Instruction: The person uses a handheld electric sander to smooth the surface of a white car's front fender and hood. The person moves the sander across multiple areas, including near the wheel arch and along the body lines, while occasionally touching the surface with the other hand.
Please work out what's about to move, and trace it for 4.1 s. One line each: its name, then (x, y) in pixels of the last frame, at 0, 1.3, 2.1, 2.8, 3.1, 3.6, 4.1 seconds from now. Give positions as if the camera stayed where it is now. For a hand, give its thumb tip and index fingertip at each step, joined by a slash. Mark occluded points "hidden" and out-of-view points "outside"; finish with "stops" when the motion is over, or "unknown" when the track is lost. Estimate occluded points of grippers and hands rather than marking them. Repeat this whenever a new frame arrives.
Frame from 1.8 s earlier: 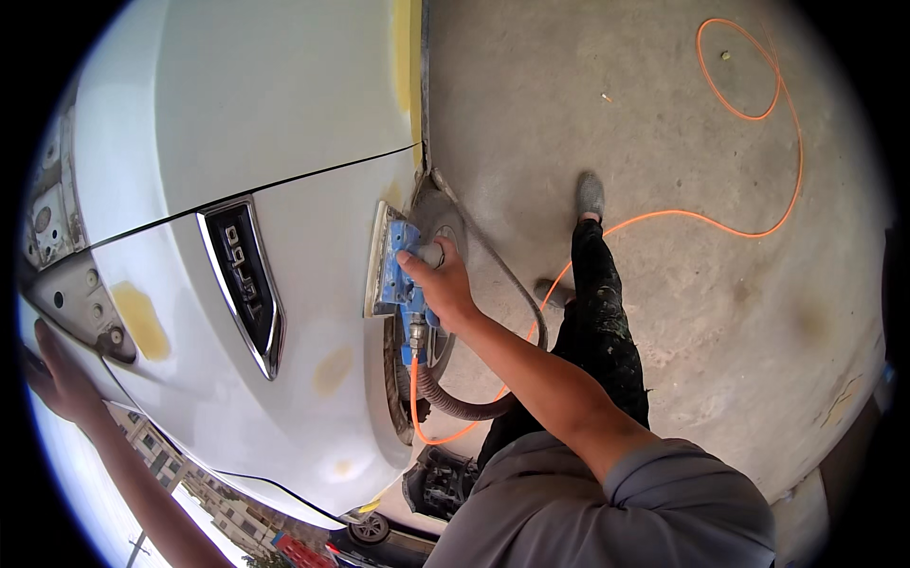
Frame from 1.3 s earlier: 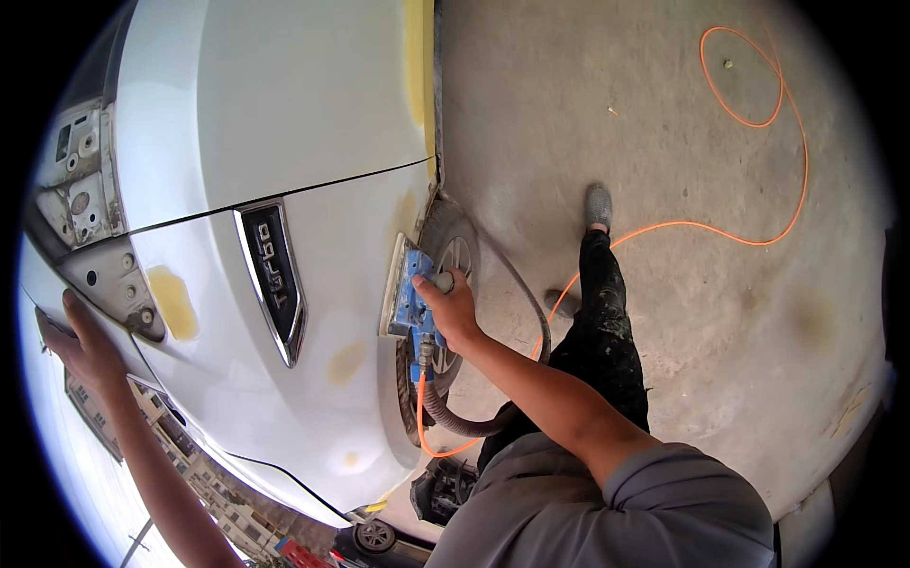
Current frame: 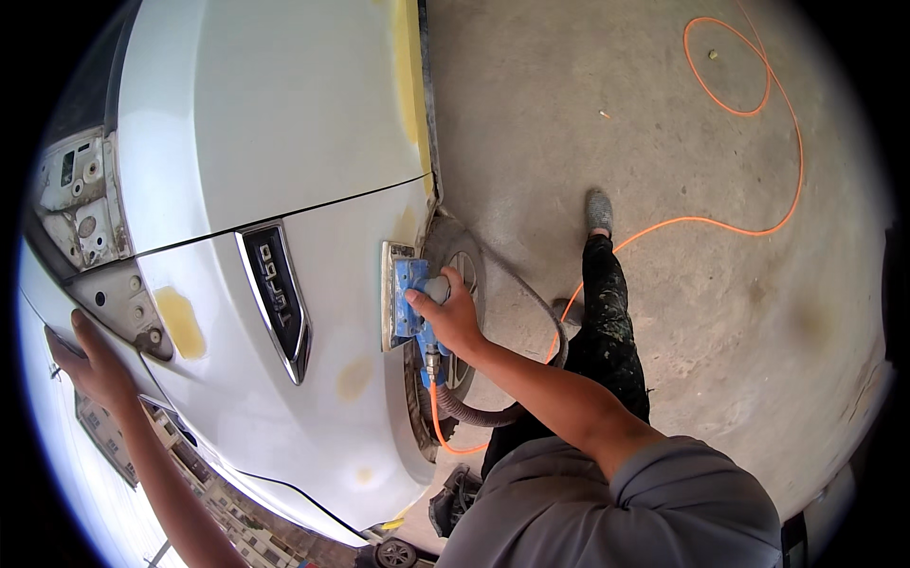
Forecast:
blue handheld sander with attached hoses: (409, 297) (423, 262) (424, 235) (418, 284) (428, 209) (430, 197) (430, 202)
right hand: (410, 290)/(443, 267) (425, 250)/(450, 242) (427, 222)/(446, 217) (419, 266)/(448, 251) (431, 195)/(445, 194) (434, 182)/(452, 181) (432, 190)/(450, 187)

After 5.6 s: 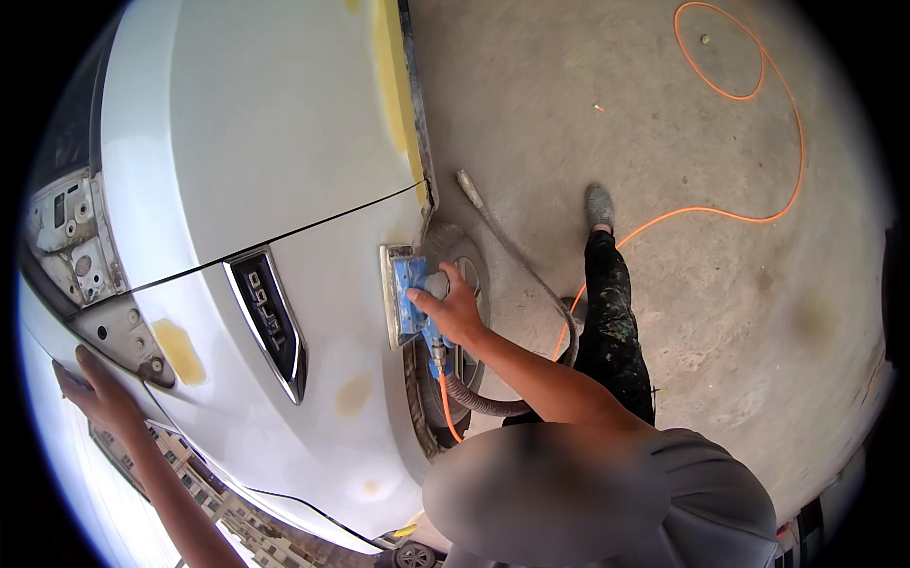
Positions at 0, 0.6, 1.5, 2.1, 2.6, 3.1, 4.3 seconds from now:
blue handheld sander with attached hoses: (409, 295) (421, 282) (411, 243) (422, 221) (416, 267) (417, 217) (414, 229)
right hand: (411, 289)/(441, 261) (422, 267)/(450, 248) (413, 234)/(436, 222) (422, 206)/(441, 204) (420, 253)/(436, 251) (423, 201)/(432, 206) (418, 214)/(431, 217)

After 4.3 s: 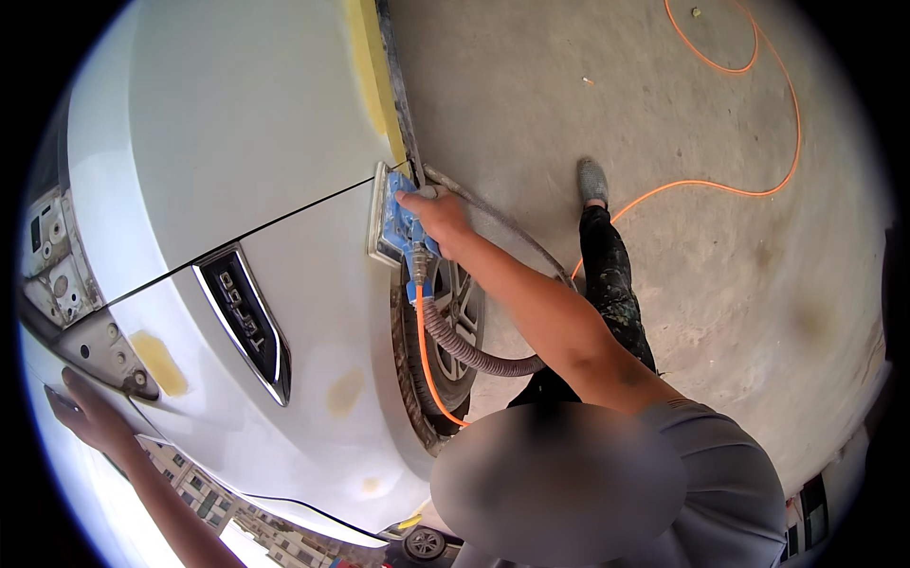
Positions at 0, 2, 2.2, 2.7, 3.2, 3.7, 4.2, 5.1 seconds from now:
blue handheld sander with attached hoses: (395, 217) (627, 235) (635, 224) (625, 230) (352, 288) (260, 301) (232, 286) (183, 301)
left hand: (69, 372)/(54, 387) (398, 266)/(374, 212) (401, 250)/(386, 196) (397, 311)/(374, 262) (544, 380)/(491, 325) (331, 273)/(317, 258) (314, 259)/(300, 238) (234, 256)/(230, 231)
right hand: (397, 201)/(413, 203) (638, 237)/(649, 223) (647, 230)/(658, 217) (638, 244)/(654, 215) (391, 326)/(362, 224) (286, 354)/(237, 304) (249, 352)/(206, 291) (191, 354)/(145, 298)

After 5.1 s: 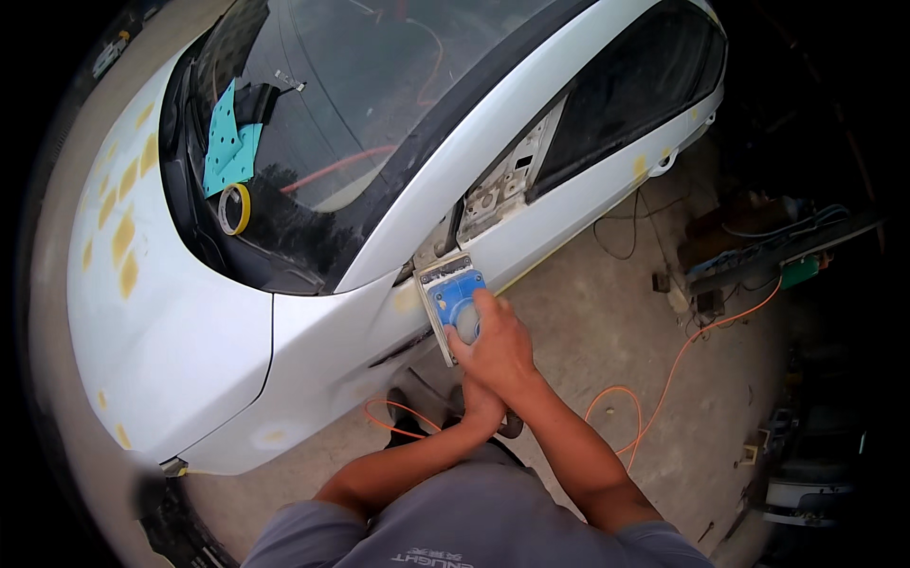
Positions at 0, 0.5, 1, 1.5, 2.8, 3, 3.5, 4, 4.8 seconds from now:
blue handheld sander with attached hoses: (456, 304) (444, 305) (440, 305) (459, 295) (459, 291) (460, 298) (428, 334) (439, 315) (427, 341)
left hand: (510, 358)/(500, 338) (509, 363)/(497, 342) (514, 371)/(505, 353) (532, 352)/(524, 344) (544, 337)/(543, 333) (535, 346)/(528, 338) (466, 385)/(456, 365) (454, 383)/(447, 363) (457, 398)/(446, 374)
right hand: (451, 330)/(478, 296) (441, 336)/(463, 304) (442, 338)/(462, 308) (455, 319)/(475, 287) (461, 309)/(478, 270) (460, 321)/(480, 279) (414, 367)/(447, 337) (419, 336)/(463, 310) (413, 366)/(450, 338)

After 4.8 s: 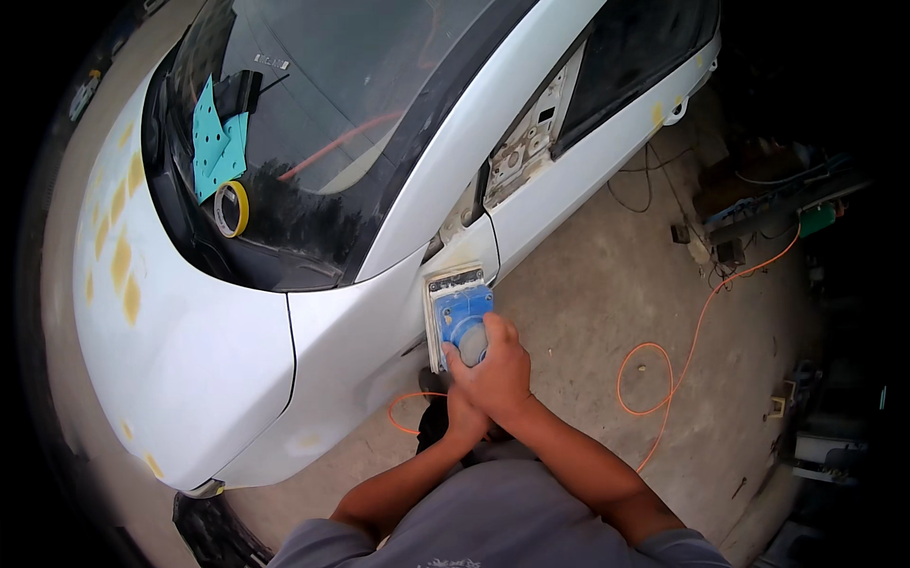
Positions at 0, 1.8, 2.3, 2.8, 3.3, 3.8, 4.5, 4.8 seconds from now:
blue handheld sander with attached hoses: (461, 319) (462, 314) (469, 289) (479, 278) (481, 280) (479, 291) (461, 308) (457, 300)
right hand: (450, 349)/(486, 314) (456, 348)/(482, 322) (464, 329)/(490, 304) (472, 316)/(500, 288) (472, 320)/(502, 282) (473, 325)/(504, 286) (447, 340)/(488, 302) (443, 330)/(488, 294)

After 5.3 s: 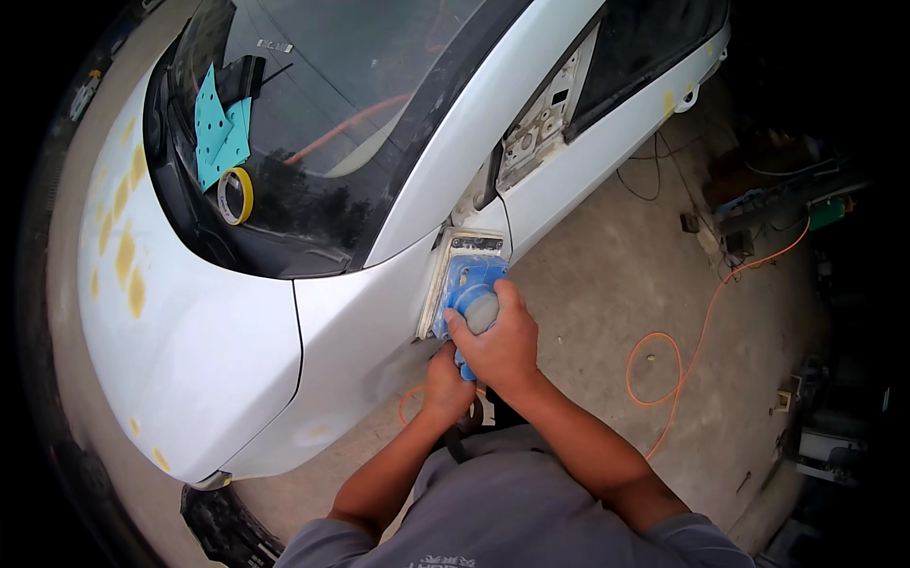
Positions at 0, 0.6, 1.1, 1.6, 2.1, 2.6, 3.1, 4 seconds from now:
blue handheld sander with attached hoses: (468, 287) (478, 291) (461, 298) (460, 319) (467, 289) (484, 321) (607, 325) (582, 390)
left hand: (479, 357)/(471, 339) (488, 360)/(479, 339) (481, 366)/(473, 344) (480, 379)/(467, 354) (491, 358)/(482, 336) (515, 380)/(503, 358) (424, 343)/(408, 295) (418, 336)/(413, 286)
right hand: (456, 316)/(502, 281) (462, 319)/(503, 285) (451, 327)/(490, 294) (448, 346)/(482, 317) (460, 322)/(492, 297) (485, 360)/(526, 318) (603, 344)/(627, 333) (569, 414)/(609, 399)

